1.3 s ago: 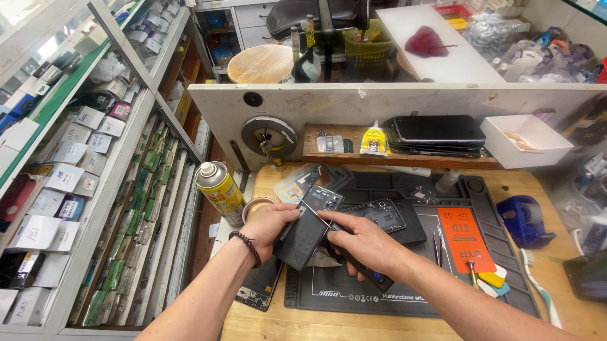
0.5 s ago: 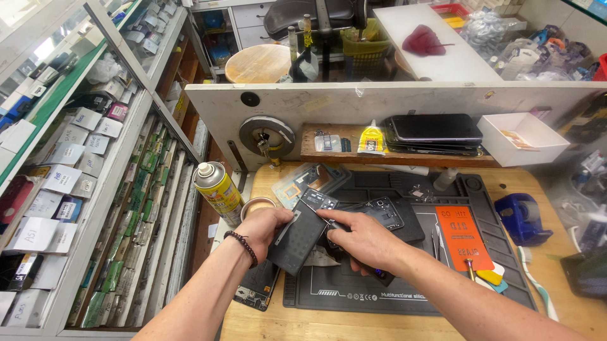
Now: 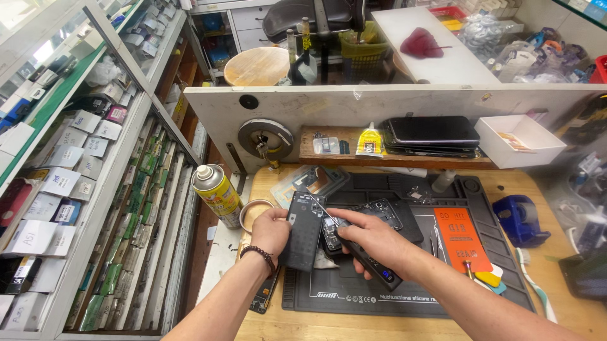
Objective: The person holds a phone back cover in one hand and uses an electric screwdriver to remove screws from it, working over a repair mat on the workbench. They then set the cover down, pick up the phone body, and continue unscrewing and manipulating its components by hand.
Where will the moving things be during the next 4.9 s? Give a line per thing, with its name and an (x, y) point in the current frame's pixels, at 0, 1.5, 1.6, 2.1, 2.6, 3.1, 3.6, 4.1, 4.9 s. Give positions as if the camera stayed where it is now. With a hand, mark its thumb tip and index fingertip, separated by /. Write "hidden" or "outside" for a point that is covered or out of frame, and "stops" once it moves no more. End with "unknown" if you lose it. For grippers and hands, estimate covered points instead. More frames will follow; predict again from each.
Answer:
black phone back cover: (303, 230) (298, 240) (298, 240) (298, 240) (298, 240) (298, 240) (298, 240) (302, 243) (293, 227)
black electric screwdriver: (363, 256) (325, 285) (333, 277) (350, 255) (350, 258) stops
left hand: (290, 225)/(293, 215) (226, 228)/(229, 228) (227, 233)/(227, 234) (230, 257)/(229, 253) (224, 255)/(231, 248) (230, 252)/(233, 245) (224, 238)/(225, 245) (291, 235)/(285, 233) (284, 211)/(287, 203)
right hand: (341, 231)/(327, 211) (288, 270)/(270, 245) (307, 262)/(294, 242) (324, 234)/(314, 215) (323, 240)/(314, 219) (323, 243)/(315, 222) (326, 240)/(317, 220) (328, 243)/(319, 222) (323, 245)/(307, 220)

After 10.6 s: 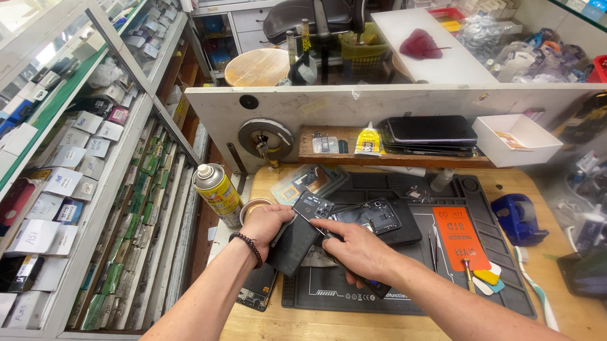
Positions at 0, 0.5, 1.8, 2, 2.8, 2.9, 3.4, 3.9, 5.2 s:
black phone back cover: (299, 233) (300, 234) (296, 247) (295, 249) (307, 249) (306, 249) (305, 252) (309, 245) (308, 236)
left hand: (292, 213)/(297, 212) (295, 214)/(298, 213) (301, 210)/(306, 213) (302, 211)/(305, 216) (302, 206)/(305, 202) (302, 208)/(305, 203) (296, 214)/(299, 211) (299, 208)/(300, 204) (291, 201)/(295, 196)
right hand: (330, 246)/(312, 222) (331, 242)/(313, 219) (334, 236)/(315, 213) (332, 238)/(313, 214) (324, 236)/(308, 211) (322, 237)/(307, 215) (322, 238)/(309, 216) (330, 232)/(316, 208) (323, 239)/(308, 214)

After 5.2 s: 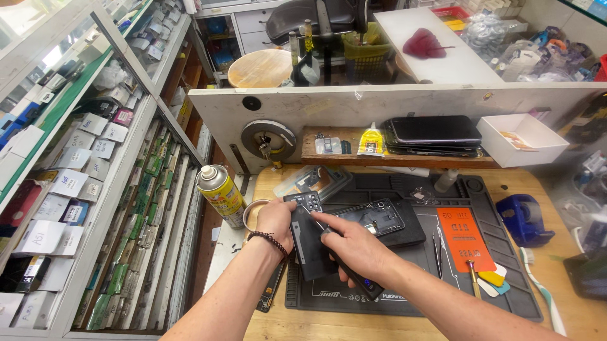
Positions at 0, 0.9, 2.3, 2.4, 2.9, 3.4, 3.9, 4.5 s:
black phone back cover: (311, 237) (312, 233) (310, 231) (309, 232) (313, 233) (299, 237) (333, 239) (331, 252)
black electric screwdriver: (349, 265) (345, 270) (347, 265) (344, 265) (347, 264) (358, 244) (459, 261) (456, 239)
left hand: (294, 202)/(298, 197) (294, 198)/(298, 193) (288, 206)/(290, 201) (287, 207)/(290, 199) (294, 208)/(297, 199) (280, 207)/(285, 202) (320, 204)/(324, 200) (339, 214)/(346, 211)
right hand: (325, 240)/(311, 215) (323, 240)/(311, 214) (322, 242)/(304, 218) (320, 242)/(302, 219) (322, 240)/(308, 215) (335, 223)/(330, 200) (437, 234)/(457, 228) (356, 211)/(349, 195)

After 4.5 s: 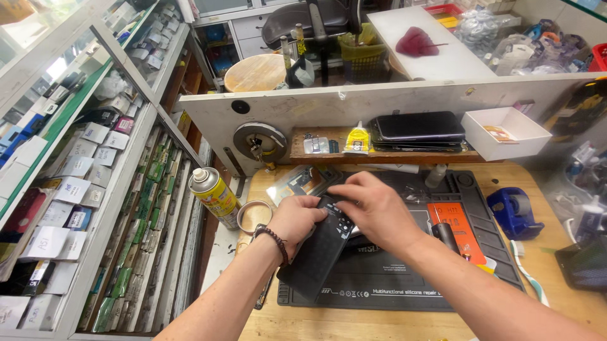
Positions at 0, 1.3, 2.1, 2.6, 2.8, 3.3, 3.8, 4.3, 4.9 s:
black phone back cover: (319, 248) (285, 241) (295, 240) (286, 251) (291, 247) (303, 239) (321, 238) (332, 245) (333, 263)
left hand: (328, 211)/(335, 208) (285, 201)/(290, 198) (300, 200)/(300, 197) (285, 213)/(285, 205) (288, 208)/(291, 205) (295, 201)/(299, 198) (302, 204)/(303, 201) (329, 204)/(333, 199) (348, 219)/(352, 212)
right hand: (342, 208)/(335, 192) (337, 175)/(331, 179) (313, 195)/(310, 197) (345, 169)/(341, 171) (341, 189)/(335, 185) (347, 199)/(343, 203) (343, 200)/(346, 204) (362, 192)/(360, 197) (360, 210)/(363, 211)

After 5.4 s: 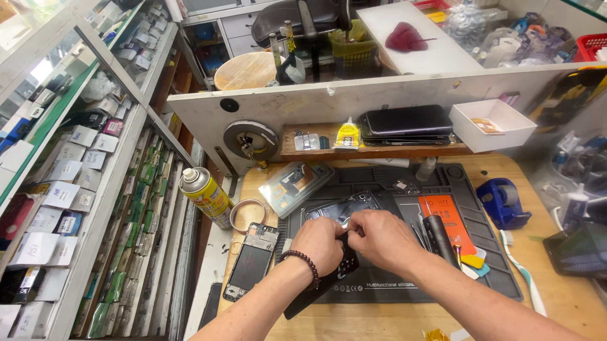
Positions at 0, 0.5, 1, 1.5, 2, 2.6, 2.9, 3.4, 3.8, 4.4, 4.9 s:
black phone back cover: (324, 278) (323, 267) (319, 255) (319, 247) (312, 240) (328, 240) (318, 229) (332, 240) (317, 238) (319, 236) (322, 238)
left hand: (338, 244)/(346, 233) (335, 229)/(336, 224) (328, 214)/(331, 211) (329, 203)/(331, 208) (315, 198)/(307, 198) (316, 197)/(317, 197) (293, 190)/(296, 192) (307, 197)/(311, 195) (319, 204)/(318, 199) (324, 206)/(323, 196) (326, 206)/(324, 196)
right hand: (353, 234)/(354, 232) (346, 219)/(341, 220) (343, 198)/(343, 201) (353, 180)/(347, 188) (351, 201)/(349, 191) (324, 200)/(325, 207) (349, 199)/(349, 204) (336, 207)/(330, 208) (330, 206)/(329, 209) (338, 207)/(341, 209) (335, 207)/(341, 208)

